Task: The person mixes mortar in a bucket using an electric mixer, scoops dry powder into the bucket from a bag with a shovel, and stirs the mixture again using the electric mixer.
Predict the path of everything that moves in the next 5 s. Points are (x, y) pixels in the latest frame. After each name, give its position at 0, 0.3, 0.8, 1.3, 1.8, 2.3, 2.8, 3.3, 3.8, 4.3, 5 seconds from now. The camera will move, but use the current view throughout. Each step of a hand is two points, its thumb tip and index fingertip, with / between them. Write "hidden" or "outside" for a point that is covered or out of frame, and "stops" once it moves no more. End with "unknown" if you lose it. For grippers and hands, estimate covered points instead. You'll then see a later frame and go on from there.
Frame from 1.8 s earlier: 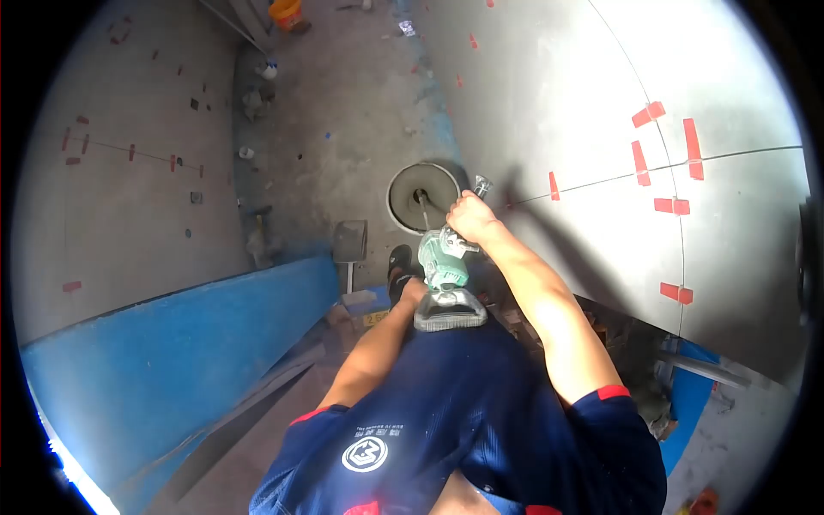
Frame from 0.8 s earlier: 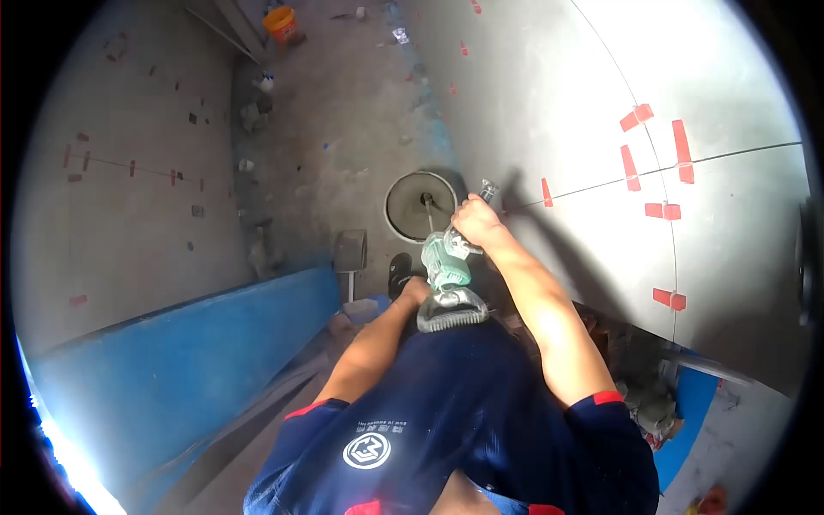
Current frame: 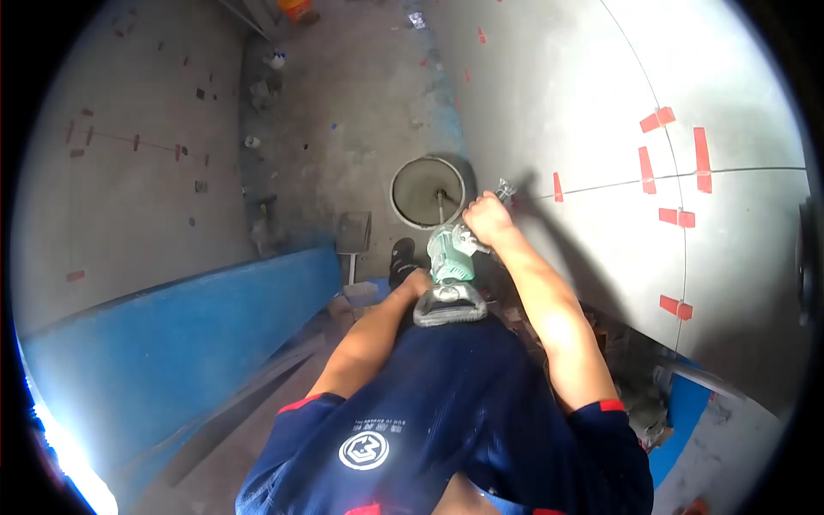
left hand: (438, 286)/(430, 282) (439, 290)/(431, 285) (437, 293)/(430, 288) (435, 296)/(431, 294) (438, 300)/(431, 297) (439, 299)/(433, 295) (434, 300)/(431, 296) (436, 302)/(429, 301) (442, 290)/(436, 288) (442, 289)/(437, 286) (454, 277)/(444, 275)

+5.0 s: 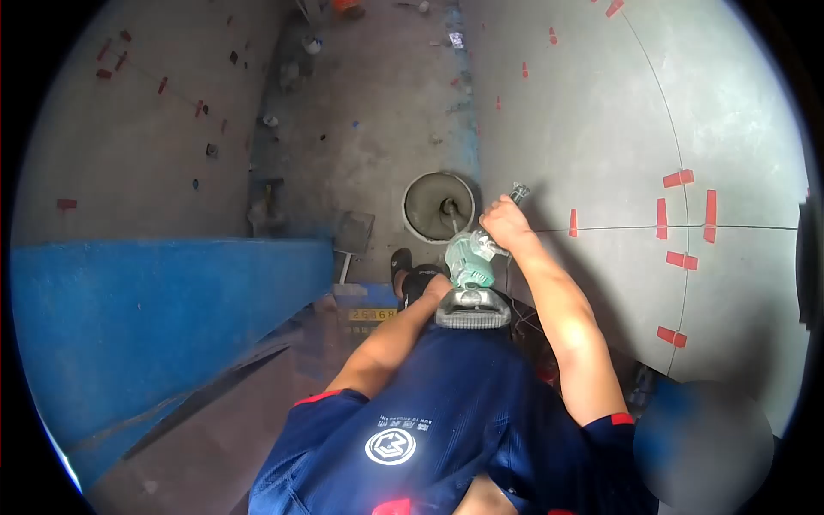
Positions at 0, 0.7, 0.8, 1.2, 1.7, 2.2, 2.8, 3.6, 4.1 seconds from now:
green electric mortar mixer: (469, 261) (466, 260) (467, 261) (465, 269) (457, 286) (466, 290) (470, 276) (469, 272) (459, 274)
left hand: (456, 287)/(445, 285) (454, 288)/(442, 285) (452, 291)/(441, 286) (437, 283)/(433, 280) (430, 285)/(427, 267) (439, 280)/(438, 273) (438, 263)/(436, 260) (435, 262)/(434, 259) (423, 278)/(422, 272)
right hand: (491, 223)/(492, 225) (491, 223)/(491, 224) (493, 225)/(493, 226) (507, 252)/(505, 252) (489, 304)/(490, 291) (490, 315)/(489, 307) (498, 294)/(494, 289) (502, 287)/(498, 283) (499, 281)/(498, 278)

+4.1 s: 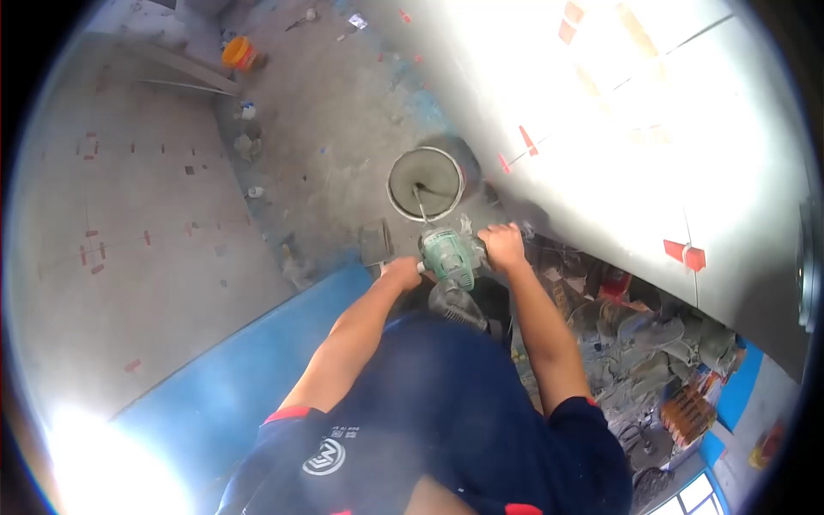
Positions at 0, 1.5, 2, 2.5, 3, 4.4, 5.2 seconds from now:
green electric mortar mixer: (447, 257) (449, 267) (450, 268) (454, 270) (455, 269) (450, 252) (446, 240)
left hand: (416, 278)/(415, 271) (432, 295)/(430, 286) (432, 294)/(430, 286) (431, 295)/(428, 285) (431, 299)/(429, 288) (469, 272)/(463, 264) (463, 254)/(464, 247)
right hand: (489, 244)/(486, 242) (484, 240)/(482, 240) (486, 241)/(485, 241) (487, 241)/(485, 241) (486, 242)/(485, 243) (426, 215)/(429, 211) (425, 198)/(426, 195)

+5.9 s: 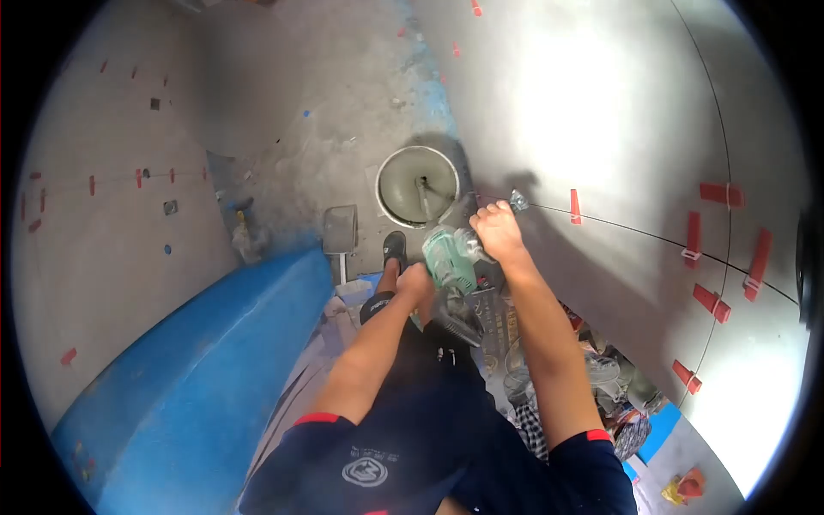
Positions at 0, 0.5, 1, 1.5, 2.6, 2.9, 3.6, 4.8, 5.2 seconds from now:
green electric mortar mixer: (449, 260) (432, 261) (428, 269) (428, 268) (423, 281) (420, 276) (418, 274) (415, 278) (416, 290)
left hand: (432, 280)/(426, 276) (407, 274)/(409, 269) (410, 273)/(409, 261) (414, 264)/(414, 256) (422, 285)/(418, 266) (420, 282)/(417, 262) (421, 284)/(418, 270) (401, 292)/(397, 282) (388, 296)/(392, 279)
right hand: (481, 226)/(480, 227) (467, 236)/(467, 237) (457, 238)/(457, 238) (454, 240)/(454, 239) (451, 252)/(451, 251) (450, 249)/(450, 249) (450, 251)/(449, 252) (455, 272)/(453, 265) (456, 302)/(451, 285)

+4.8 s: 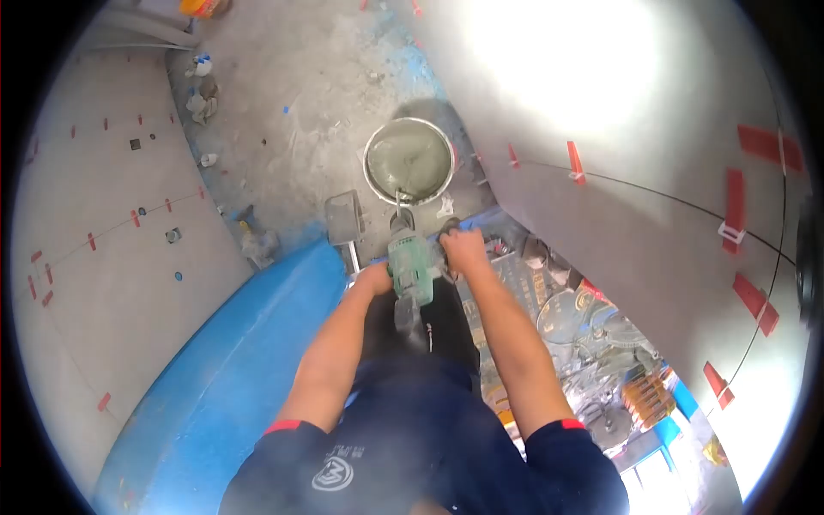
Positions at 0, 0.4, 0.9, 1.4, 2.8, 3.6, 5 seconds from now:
green electric mortar mixer: (411, 265) (414, 279) (425, 288) (434, 299) (429, 303) (436, 297) (436, 296)
left hand: (399, 282)/(394, 271) (384, 289)/(387, 270) (410, 299)/(402, 262) (424, 308)/(415, 297) (408, 275)/(435, 289) (429, 314)/(419, 296) (424, 310)/(417, 293)
right hand: (452, 253)/(448, 246) (459, 285)/(452, 267) (468, 281)/(461, 268) (472, 280)/(472, 277) (453, 273)/(455, 270) (469, 278)/(467, 274) (468, 275)/(467, 271)

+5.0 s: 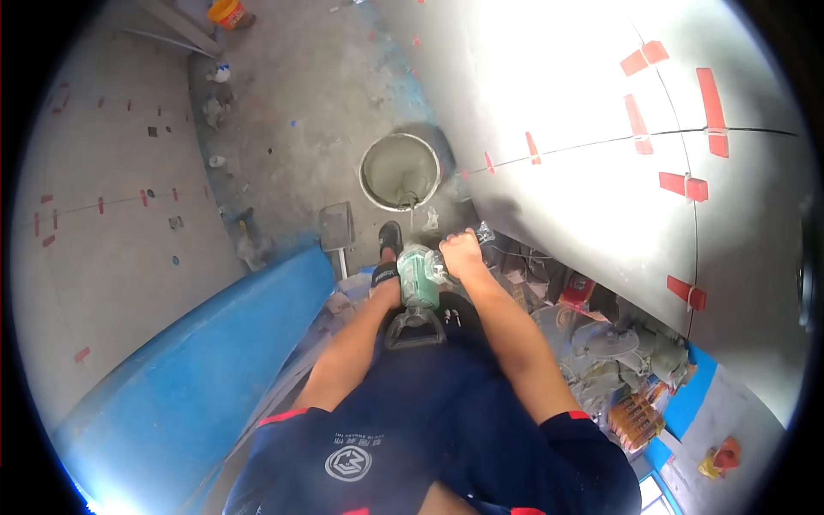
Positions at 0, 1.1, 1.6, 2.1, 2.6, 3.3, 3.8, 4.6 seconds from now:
right hand: (448, 250)/(447, 249) (433, 257)/(436, 257) (430, 254)/(433, 255) (432, 252)/(434, 253) (445, 251)/(442, 249) (455, 245)/(451, 242) (454, 240)/(449, 237) (438, 230)/(441, 231)

